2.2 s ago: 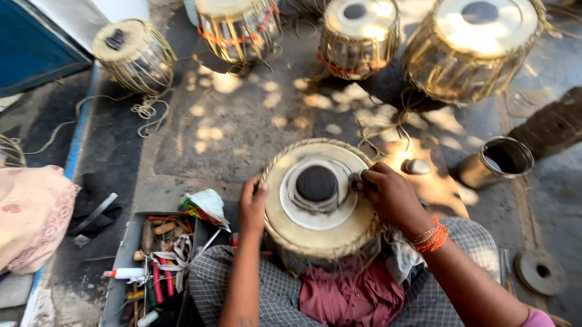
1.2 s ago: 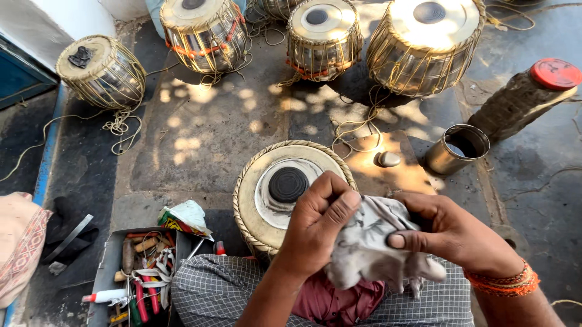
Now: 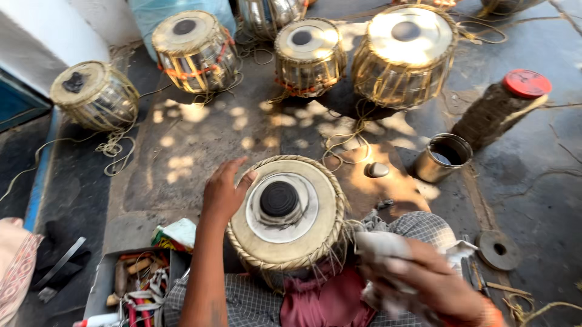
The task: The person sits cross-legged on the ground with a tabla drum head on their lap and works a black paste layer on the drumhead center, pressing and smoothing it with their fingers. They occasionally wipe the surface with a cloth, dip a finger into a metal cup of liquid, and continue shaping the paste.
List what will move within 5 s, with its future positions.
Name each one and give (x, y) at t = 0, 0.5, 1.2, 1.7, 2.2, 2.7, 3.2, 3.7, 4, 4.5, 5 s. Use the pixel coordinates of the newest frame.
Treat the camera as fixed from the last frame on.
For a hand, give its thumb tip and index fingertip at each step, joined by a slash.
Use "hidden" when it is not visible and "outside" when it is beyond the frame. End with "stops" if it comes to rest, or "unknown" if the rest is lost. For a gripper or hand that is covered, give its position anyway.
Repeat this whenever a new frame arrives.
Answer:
tabla drum with braided rim and black center: (286, 213) (297, 214) (314, 222) (309, 218) (310, 222) (286, 216) (281, 218) (280, 215) (280, 215) (280, 215) (285, 216)
stained grey-white wiping cloth: (391, 263) (368, 227) (321, 193) (342, 219) (395, 237) (382, 233) (382, 237) (360, 277) (354, 272) (361, 279) (458, 264)
left hand: (255, 173)/(245, 159) (246, 178)/(240, 185) (287, 181)/(283, 170) (283, 189)/(281, 175) (277, 188)/(277, 178) (235, 191)/(237, 182) (238, 216)/(221, 202) (349, 277)/(351, 278) (349, 266)/(350, 268) (345, 249)/(340, 249) (248, 182)/(240, 169)
right hand: (389, 267)/(366, 249) (332, 201)/(324, 187) (336, 209)/(321, 201) (358, 240)/(338, 222) (360, 260)/(335, 233) (407, 198)/(397, 196) (413, 199)/(389, 203) (386, 209)/(385, 211) (364, 289)/(349, 257) (402, 290)/(378, 279) (489, 291)/(449, 262)

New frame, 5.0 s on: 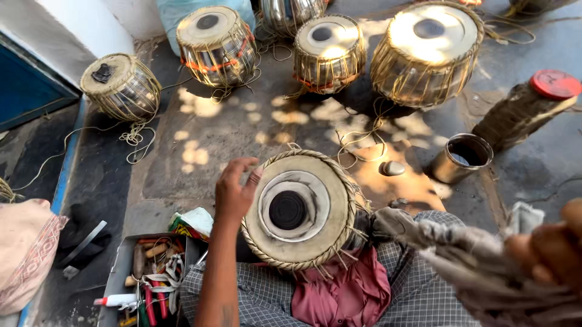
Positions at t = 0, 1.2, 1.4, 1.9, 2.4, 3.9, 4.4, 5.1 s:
tabla drum with braided rim and black center: (298, 209) (331, 218) (330, 218) (328, 218) (324, 216) (305, 211) (310, 213) (319, 213)
stained grey-white wiping cloth: (473, 259) (340, 202) (352, 212) (408, 230) (394, 248) (378, 253) (383, 245) (389, 253)
left hand: (264, 174)/(256, 161) (290, 182)/(290, 169) (288, 182)/(291, 170) (283, 182)/(285, 171) (272, 179)/(272, 171) (366, 284)/(352, 276) (261, 173)/(262, 166) (285, 178)/(284, 164)
right hand: (504, 287)/(464, 257) (356, 218)/(334, 201) (373, 233)/(351, 215) (371, 257)/(354, 236) (333, 269)/(328, 258) (415, 248)/(374, 223) (331, 253)/(320, 236) (350, 206)/(332, 194)

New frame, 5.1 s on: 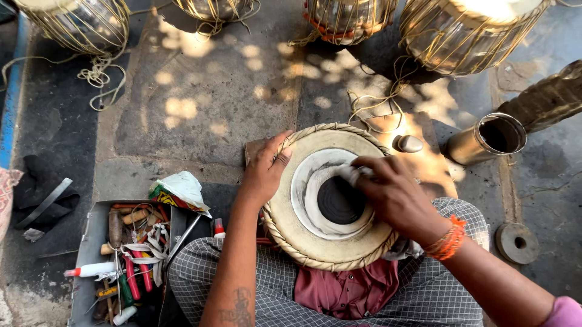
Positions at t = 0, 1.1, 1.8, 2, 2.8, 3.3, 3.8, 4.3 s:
tabla drum with braided rim and black center: (333, 197) (330, 188) (339, 194) (341, 193) (339, 194) (341, 193) (331, 194) (316, 195)
stained grey-white wiping cloth: (405, 245) (403, 227) (398, 248) (425, 219) (398, 235) (413, 230) (394, 270) (399, 217)
small lump of black paste: (410, 185) (410, 185) (410, 185) (410, 185) (410, 185) (410, 185) (410, 185) (394, 168)
left hand: (290, 150)/(288, 132) (269, 157)/(262, 147) (284, 155)/(278, 142) (284, 156)/(278, 143) (286, 157)/(280, 141) (282, 157)/(277, 142) (269, 160)/(266, 144) (264, 149)/(262, 132)
right hand: (364, 190)/(346, 175) (385, 188)/(383, 184) (371, 194)/(370, 179) (365, 219)/(366, 205) (345, 166)/(346, 157) (325, 187)/(323, 176) (392, 298)/(377, 279) (384, 175)/(379, 169)

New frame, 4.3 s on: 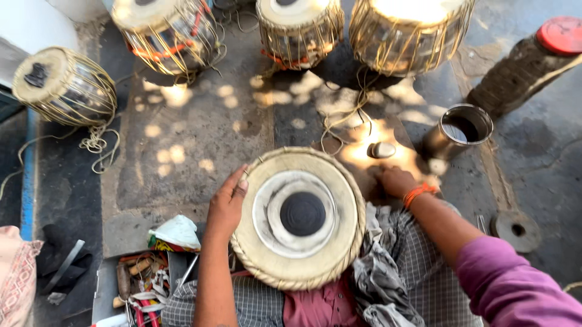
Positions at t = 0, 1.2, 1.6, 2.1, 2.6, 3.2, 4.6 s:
tabla drum with braided rim and black center: (297, 218) (299, 216) (302, 214) (300, 206) (302, 206) (318, 207) (310, 214)
small lump of black paste: (382, 173) (454, 120) (460, 113) (470, 112) (465, 118) hidden hidden
left hand: (246, 180)/(243, 164) (253, 182)/(254, 168) (257, 181)/(257, 166) (256, 179)/(255, 165) (259, 176)/(257, 164) (270, 169)/(266, 157) (259, 189)/(248, 177)
right hand: (377, 180)/(371, 175) (452, 120)/(455, 118) (454, 105)/(464, 113) (464, 100)/(469, 106) (454, 118)/(459, 111) (468, 94)/(480, 107) (456, 129)/(455, 120)

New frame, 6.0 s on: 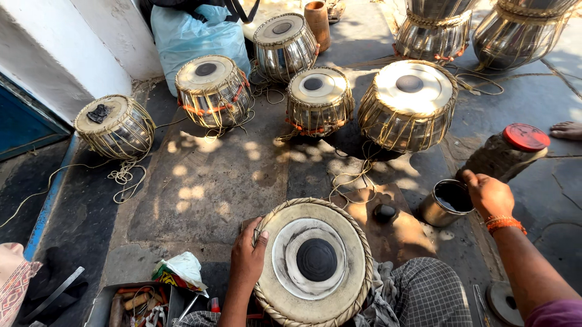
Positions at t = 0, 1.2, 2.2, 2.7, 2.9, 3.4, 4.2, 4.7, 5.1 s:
tabla drum with braided rim and black center: (312, 262) (306, 260) (313, 259) (309, 262) (309, 262) (309, 262) (289, 258) (292, 260) (310, 266)
small lump of black paste: (463, 176) (461, 195) (427, 235) (426, 236) (426, 239) (424, 239) (414, 238) (422, 237) (423, 214)
left hand: (266, 230)/(258, 219) (265, 218)/(263, 208) (272, 218)/(269, 208) (428, 193)/(428, 131) (520, 202)/(506, 113) (395, 128)/(346, 74) (268, 205)/(268, 200) (271, 202)/(269, 201) (285, 204)/(286, 200)
right hand: (463, 169)/(467, 182) (458, 199)/(458, 191) (417, 231)/(418, 225) (414, 232)/(416, 228) (415, 233)/(418, 228) (412, 234)/(415, 229) (405, 235)/(407, 229) (414, 233)/(418, 224) (419, 210)/(415, 204)

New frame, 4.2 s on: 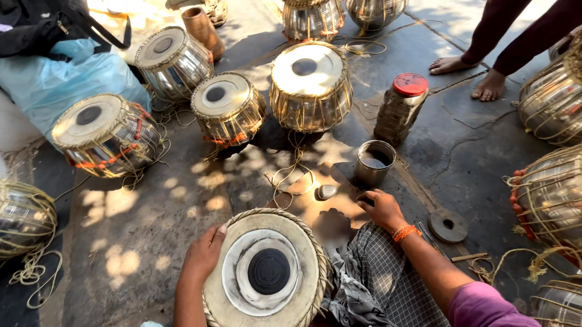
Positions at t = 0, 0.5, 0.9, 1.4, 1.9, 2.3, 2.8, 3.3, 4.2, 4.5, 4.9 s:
tabla drum with braided rim and black center: (264, 271) (267, 272) (285, 270) (295, 268) (286, 267) (291, 268) (292, 268) (289, 266) (278, 264) (282, 269) (292, 270)
small lump of black paste: (365, 201) (371, 197) (363, 177) (294, 226) (300, 208) (288, 236) (300, 240) (326, 260) (382, 68) (396, 35) (297, 221)
left hand: (222, 230)/(221, 225) (224, 226)/(222, 225) (238, 222)/(239, 217) (246, 224)/(244, 214) (311, 302)/(322, 265) (239, 240)/(237, 226) (239, 240)/(236, 227) (235, 236)/(233, 226) (225, 239)/(223, 230) (231, 234)/(213, 232) (243, 231)/(241, 221)
right hand: (357, 202)/(356, 195) (363, 196)/(363, 188) (359, 175)/(354, 171) (294, 234)/(288, 227) (298, 215)/(293, 205) (289, 241)/(282, 235) (301, 243)/(295, 236) (326, 267)/(322, 260) (376, 41)/(378, 47) (382, 9)/(386, 10) (295, 225)/(289, 220)

